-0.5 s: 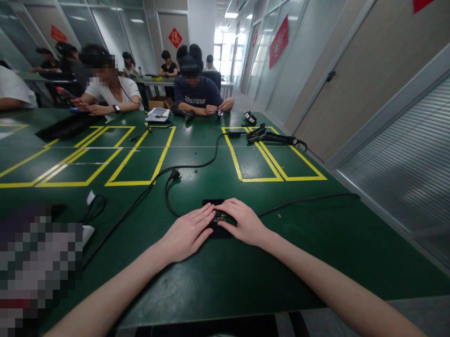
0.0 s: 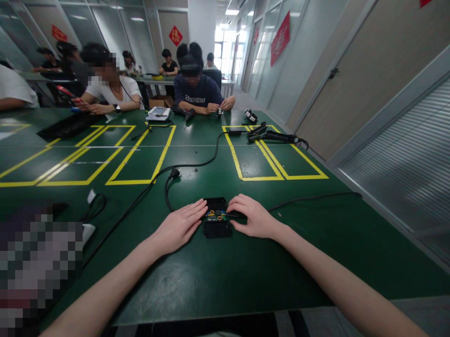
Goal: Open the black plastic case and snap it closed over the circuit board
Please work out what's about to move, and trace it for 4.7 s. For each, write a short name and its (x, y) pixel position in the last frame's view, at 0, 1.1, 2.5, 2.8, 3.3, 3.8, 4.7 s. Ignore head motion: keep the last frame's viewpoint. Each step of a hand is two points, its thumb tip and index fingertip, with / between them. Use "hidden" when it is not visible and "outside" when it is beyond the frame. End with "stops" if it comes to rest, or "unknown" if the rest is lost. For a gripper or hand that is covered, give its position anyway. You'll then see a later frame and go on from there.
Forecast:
green circuit board with black power cord: (217, 216) (217, 227) (218, 225) (218, 226) (218, 226) (218, 226) hidden
black plastic case top half: (214, 203) (214, 203) (214, 203) (214, 203) (215, 211) (217, 211) (217, 223)
left hand: (200, 222)/(212, 209) (202, 228)/(207, 227) (204, 225)/(208, 227) (203, 219)/(204, 210) (207, 225)/(211, 219) (207, 224)/(207, 219) (208, 231)/(213, 221)
right hand: (231, 218)/(226, 215) (229, 229)/(229, 227) (230, 220)/(234, 227) (230, 218)/(225, 207) (228, 216)/(222, 217) (230, 216)/(219, 205) (228, 227)/(226, 224)

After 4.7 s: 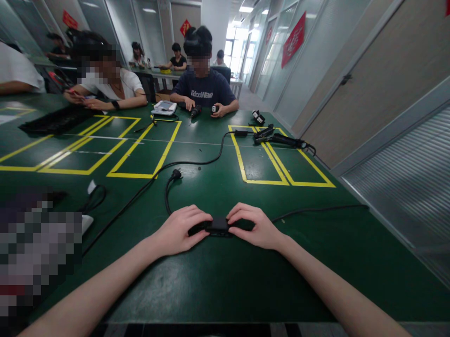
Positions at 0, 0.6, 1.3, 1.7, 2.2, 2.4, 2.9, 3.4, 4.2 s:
black plastic case bottom half: (219, 234) (220, 237) (223, 235) (217, 233) (219, 233) (222, 229) (229, 222) (302, 171) hidden
black plastic case top half: (219, 225) (220, 229) (223, 229) (217, 227) (219, 226) (221, 223) (229, 217) (303, 167) (308, 179)
left hand: (208, 231)/(213, 222) (215, 239)/(218, 224) (219, 239)/(222, 224) (221, 234)/(219, 229) (217, 235)/(216, 226) (216, 230)/(216, 224) (208, 221)/(214, 210) (212, 228)/(219, 226) (212, 231)/(217, 232)
right hand: (228, 229)/(227, 226) (225, 238)/(218, 225) (223, 237)/(219, 225) (228, 237)/(217, 225) (225, 238)/(219, 224) (222, 243)/(210, 223) (234, 225)/(221, 206) (299, 172)/(305, 163) (301, 179)/(312, 179)

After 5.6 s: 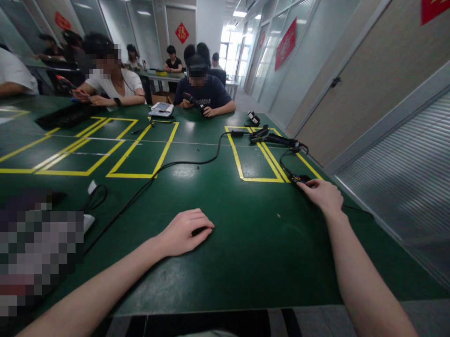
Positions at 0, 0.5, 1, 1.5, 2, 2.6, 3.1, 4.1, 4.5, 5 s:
green circuit board with black power cord: (298, 178) (295, 179) (291, 180) (215, 239) (215, 230) (214, 228) (214, 225) (215, 219) (213, 220) (212, 233)
black plastic case bottom half: hidden (297, 183) (282, 182) (218, 253) (219, 240) stops
black plastic case top half: (304, 178) (285, 189) (258, 204) (219, 225) (218, 211) (216, 206) (215, 209) (215, 204) stops
left hand: (211, 230)/(215, 232) (211, 230)/(215, 233) (211, 230)/(215, 233) (217, 245)/(220, 230) (213, 238)/(217, 221) (214, 242)/(218, 213) (212, 233)/(216, 219) (198, 219)/(199, 220) (198, 220)/(197, 221) (204, 243)/(205, 228)

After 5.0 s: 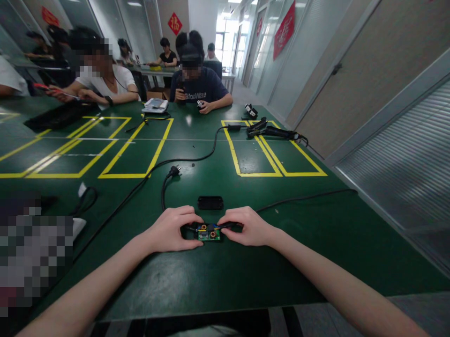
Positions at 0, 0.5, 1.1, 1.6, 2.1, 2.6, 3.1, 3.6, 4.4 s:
green circuit board with black power cord: (209, 232) (210, 226) (209, 220) (210, 223) (211, 224) (211, 224) (211, 224) hidden hidden
black plastic case top half: (210, 202) (210, 202) (210, 202) (210, 202) (210, 202) (211, 207) (209, 217) (209, 223) (209, 223)
left hand: (201, 242)/(202, 226) (202, 234)/(203, 222) (201, 228)/(202, 216) (199, 219)/(193, 227) (201, 221)/(204, 212) (205, 233)/(209, 215) (205, 232)/(211, 213) (205, 232)/(208, 219) (206, 233)/(210, 217)
right hand: (222, 230)/(218, 230) (223, 224)/(219, 222) (223, 219)/(219, 217) (222, 222)/(222, 225) (226, 211)/(219, 212) (221, 211)/(218, 203) (221, 217)/(219, 218) (219, 233)/(218, 226) (219, 232)/(218, 225)

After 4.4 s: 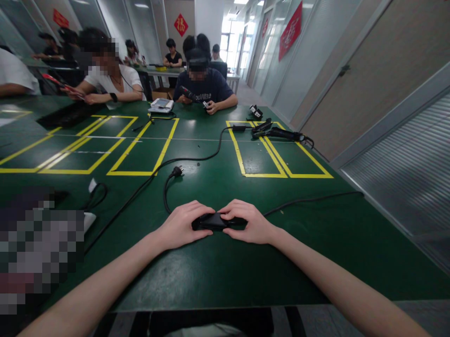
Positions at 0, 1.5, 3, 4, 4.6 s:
black plastic case bottom half: (214, 227) (216, 226) (214, 228) (216, 222) (284, 168)
black plastic case top half: (214, 221) (216, 220) (213, 222) (216, 218) (287, 165)
left hand: (210, 231)/(214, 216) (211, 228)/(217, 214) (221, 232)/(217, 217) (216, 224)/(212, 217) (212, 223)/(219, 203)
right hand: (224, 230)/(222, 224) (223, 230)/(221, 223) (224, 232)/(216, 221) (218, 228)/(215, 214) (290, 162)/(287, 168)

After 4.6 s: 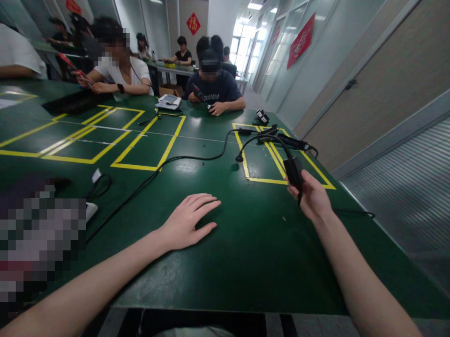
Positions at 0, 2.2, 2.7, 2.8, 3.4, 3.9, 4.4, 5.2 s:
green circuit board with black power cord: hidden hidden hidden hidden (317, 183) (306, 185) (227, 229) (227, 228)
black plastic case bottom half: (292, 174) (310, 191) (317, 188) (319, 187) (309, 189) (301, 188) (228, 243) (220, 250)
black plastic case top half: (294, 172) hidden hidden hidden hidden hidden (220, 214) (219, 211)
left hand: (214, 223)/(223, 204) (214, 230)/(220, 221) (215, 230)/(220, 223) (215, 230)/(220, 223) (214, 230)/(219, 225) (214, 230)/(218, 226) (217, 234)/(224, 216) (214, 233)/(222, 221)

